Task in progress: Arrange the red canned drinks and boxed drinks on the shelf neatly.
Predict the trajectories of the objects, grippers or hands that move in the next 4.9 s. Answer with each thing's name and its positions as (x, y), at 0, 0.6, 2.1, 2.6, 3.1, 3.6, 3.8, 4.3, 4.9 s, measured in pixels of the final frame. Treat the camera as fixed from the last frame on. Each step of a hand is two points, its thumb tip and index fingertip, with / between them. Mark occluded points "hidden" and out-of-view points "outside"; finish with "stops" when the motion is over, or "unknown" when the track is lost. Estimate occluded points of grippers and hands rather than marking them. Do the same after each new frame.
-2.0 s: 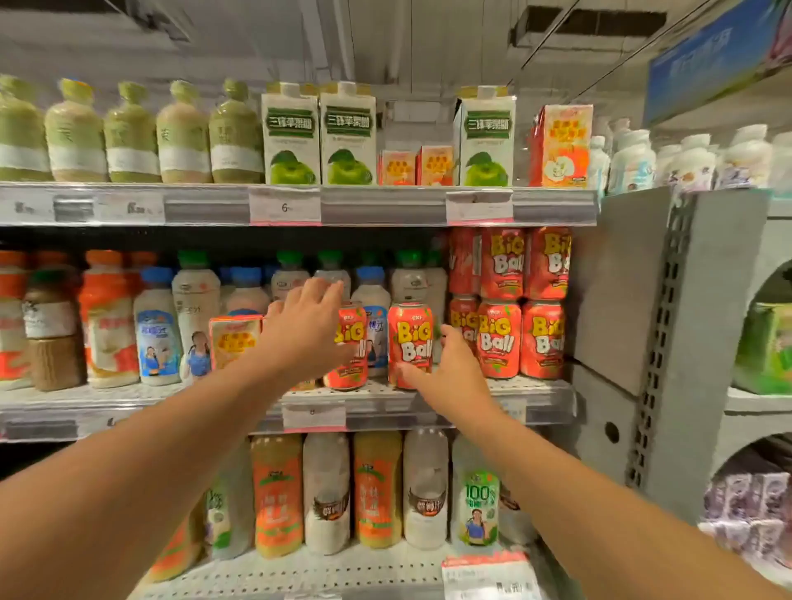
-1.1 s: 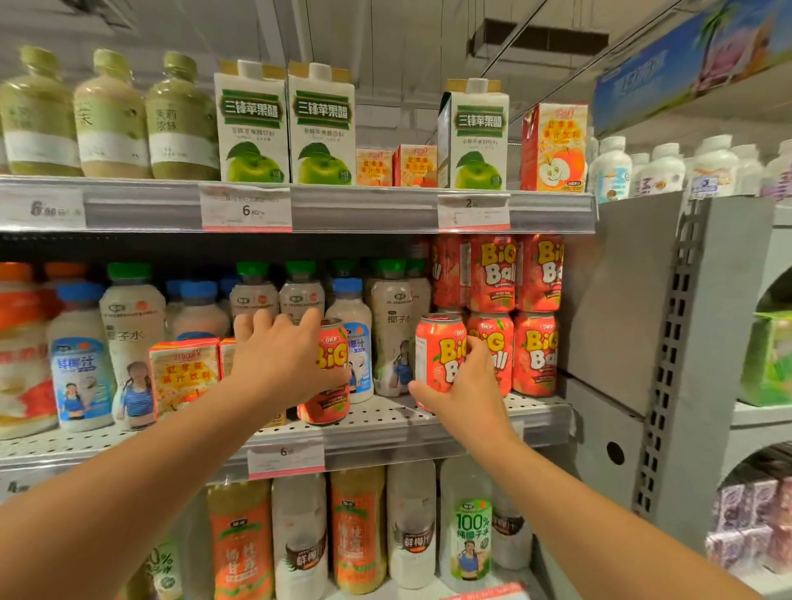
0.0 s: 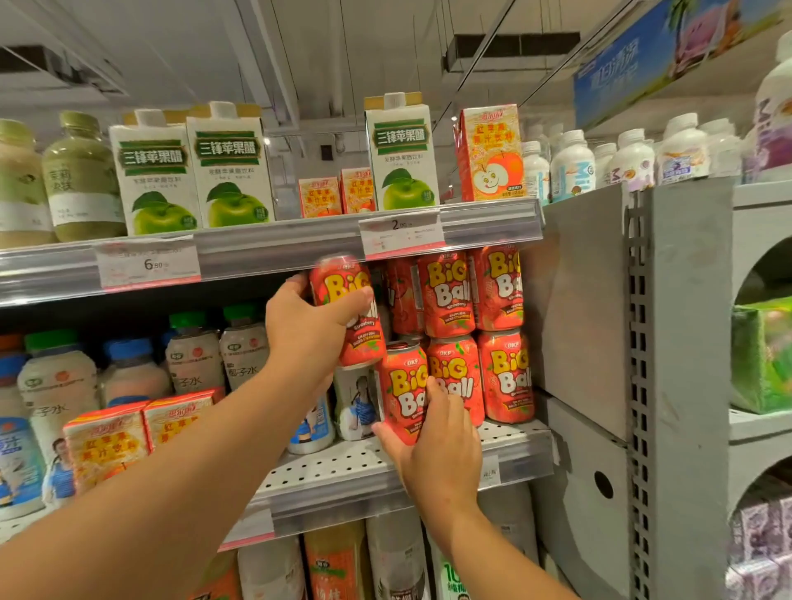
red Big Ball can: (348, 312) (381, 304) (392, 302) stops
white and green apple vinegar carton: (401, 156) (401, 156) (401, 156) (401, 156) (399, 157) (310, 164) (303, 164) stops
left hand: (370, 289)/(328, 276) (404, 284)/(372, 270) (285, 329)/(284, 242) (292, 318)/(280, 238) (236, 339)/(260, 253) (237, 312)/(259, 250) (239, 324)/(255, 251) (240, 332)/(258, 256) (201, 326)/(226, 250)
right hand: (374, 426)/(434, 387) (374, 429)/(434, 388) (384, 427)/(429, 395) (383, 204)/(405, 165) (364, 178)/(417, 159) (276, 183)/(328, 158) (266, 184)/(324, 159) (261, 186)/(326, 166) (269, 310)/(276, 262)

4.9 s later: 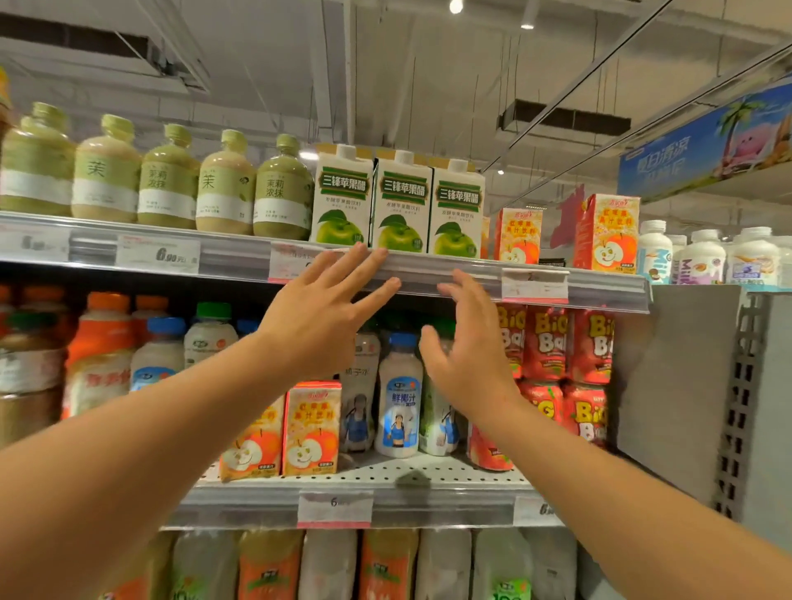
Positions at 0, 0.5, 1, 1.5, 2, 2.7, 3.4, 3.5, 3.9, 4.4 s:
red and orange apple juice box: (312, 428) (311, 432) (327, 433) (531, 384) (565, 215) (564, 230) stops
red and orange apple juice box: (251, 443) (251, 443) (251, 443) (251, 443) (251, 443) (251, 443) (251, 443) (251, 443) (234, 430) (264, 433)
left hand: (355, 327)/(399, 271) (329, 344)/(353, 274) (343, 327)/(361, 269) (464, 328)/(492, 264) (471, 317)/(470, 267) (464, 318)/(473, 262) (211, 307)/(237, 247) (209, 316)/(241, 248) (218, 320)/(240, 244) (237, 328)/(242, 251)
right hand: (424, 327)/(435, 288) (306, 421)/(321, 364) (332, 430)/(323, 375) (558, 381)/(516, 321) (553, 197)/(556, 168) (550, 220)/(552, 208) (293, 434)/(285, 390) (278, 442)/(283, 417) (244, 427)/(264, 387) (295, 424)/(275, 378)

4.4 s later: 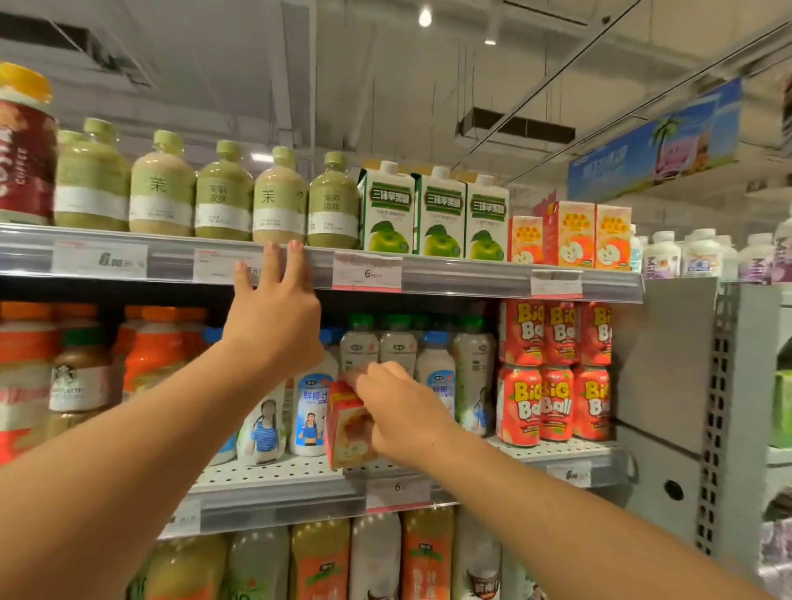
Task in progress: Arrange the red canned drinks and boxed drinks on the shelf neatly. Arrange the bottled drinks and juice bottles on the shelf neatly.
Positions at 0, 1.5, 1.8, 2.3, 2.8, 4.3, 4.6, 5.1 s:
red and orange apple juice box: (353, 426) (529, 233) stops
slim green-capped coconut water bottle: (262, 421) (262, 421) (262, 421) (262, 421) (262, 421) (273, 387) stops
left hand: (308, 333)/(306, 262) (465, 327)/(479, 264) (458, 324)/(482, 267) (458, 328)/(482, 268) (259, 320)/(297, 247) (300, 360)/(281, 310) (297, 368)/(278, 316) (296, 369)/(278, 318)
right hand: (367, 417)/(344, 377) (515, 226)/(514, 214) (517, 223)/(514, 213) (518, 299)/(494, 270) (479, 342)/(480, 280) (442, 332)/(400, 271) (493, 355)/(465, 340) (422, 345)/(428, 322)

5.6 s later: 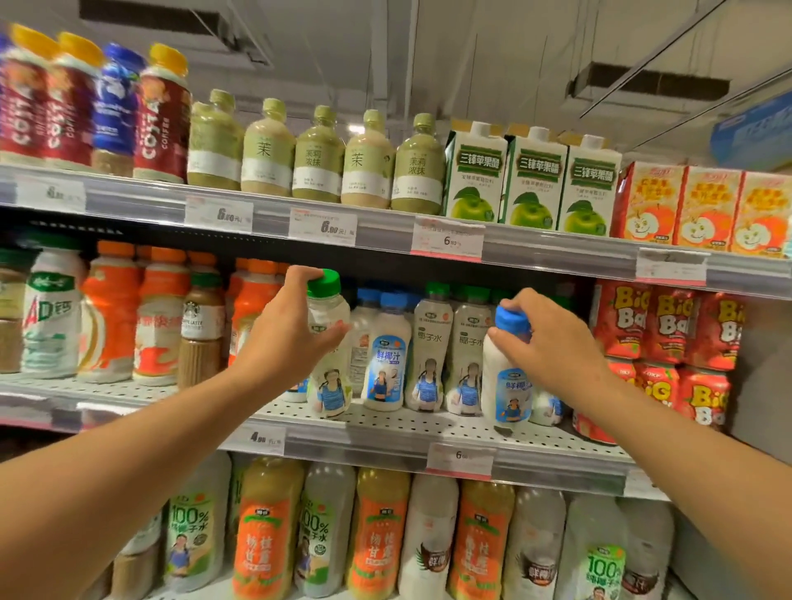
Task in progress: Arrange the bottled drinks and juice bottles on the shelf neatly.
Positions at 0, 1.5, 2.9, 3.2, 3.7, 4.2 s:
slim green-capped coconut water bottle: (328, 345) (134, 372) (545, 365) (520, 361) (508, 352) (508, 352)
blue-capped coconut milk bottle: (507, 367) (343, 355) (345, 346) stops
left hand: (347, 323)/(324, 276) (156, 346)/(150, 278) (366, 441)/(361, 426) (353, 439)/(359, 430) (357, 439)/(361, 431) (346, 478)/(367, 416)
right hand: (489, 331)/(504, 317) (334, 305)/(357, 282) (524, 380)/(559, 351) (503, 378)/(540, 349) (489, 390)/(519, 398) (496, 388)/(526, 392)

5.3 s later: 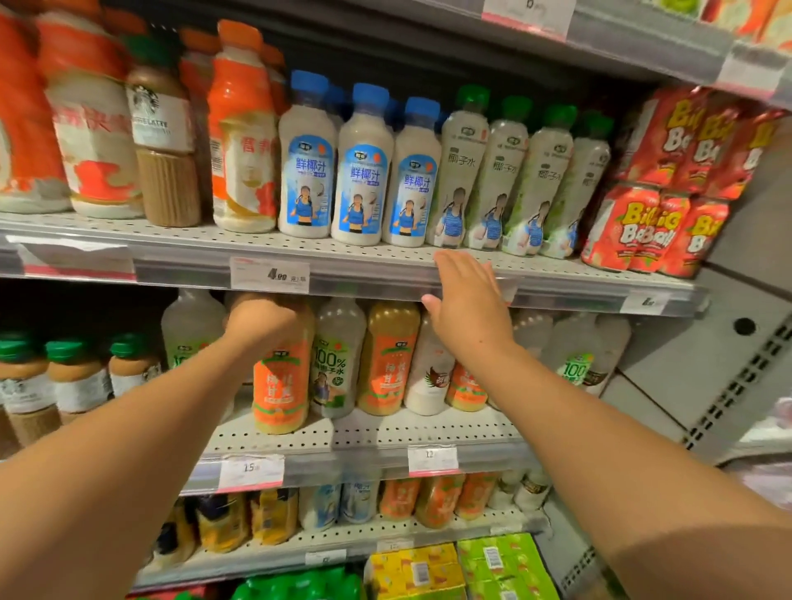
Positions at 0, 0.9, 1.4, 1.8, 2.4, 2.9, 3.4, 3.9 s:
orange juice bottle with white cap: (281, 369) (303, 376) (304, 390) (338, 395) (421, 421) (490, 435) (498, 406) (474, 379)
white bottle with brown label: (431, 365) (431, 365) (431, 360) (455, 362) (511, 392) (652, 567) (762, 582) (707, 517)
left hand: (299, 307)/(286, 294) (329, 359)/(330, 331) (344, 388)/(326, 345) (386, 389)/(358, 348) (448, 376)/(442, 359) (532, 395)/(520, 370) (526, 366)/(514, 343) (492, 339)/(486, 320)
right hand: (425, 290)/(438, 243) (466, 378)/(466, 352) (450, 328)/(449, 326) (464, 322)/(474, 354) (529, 365)/(542, 351) (668, 515)/(666, 490) (790, 545)/(774, 520) (726, 485)/(718, 462)

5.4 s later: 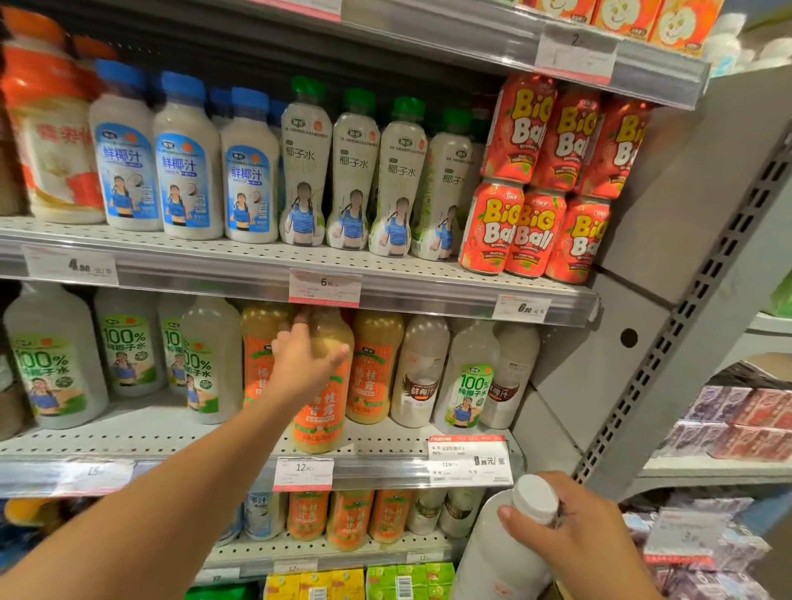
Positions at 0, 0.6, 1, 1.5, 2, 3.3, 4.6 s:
orange juice bottle with white cap: (322, 381) (324, 369) stops
white bottle with brown label: (507, 550) (500, 548) (502, 550) (524, 542) (493, 497) (406, 453) (483, 393)
100% coconut water bottle with green cap: (468, 377) (468, 377) (468, 377) (468, 377) (468, 377) (484, 395) (667, 567)
left hand: (348, 349)/(311, 324) (337, 370)/(309, 364) (334, 379)/(303, 344) (549, 548)/(520, 460) (526, 487)/(481, 421) (438, 459)/(393, 395) (509, 387)/(472, 349)
right hand: (500, 524)/(516, 499) (499, 512)/(510, 487) (503, 502)/(517, 483) (521, 484)/(541, 480) (533, 387)/(534, 380) (488, 361)/(497, 359) (671, 492)/(684, 481)

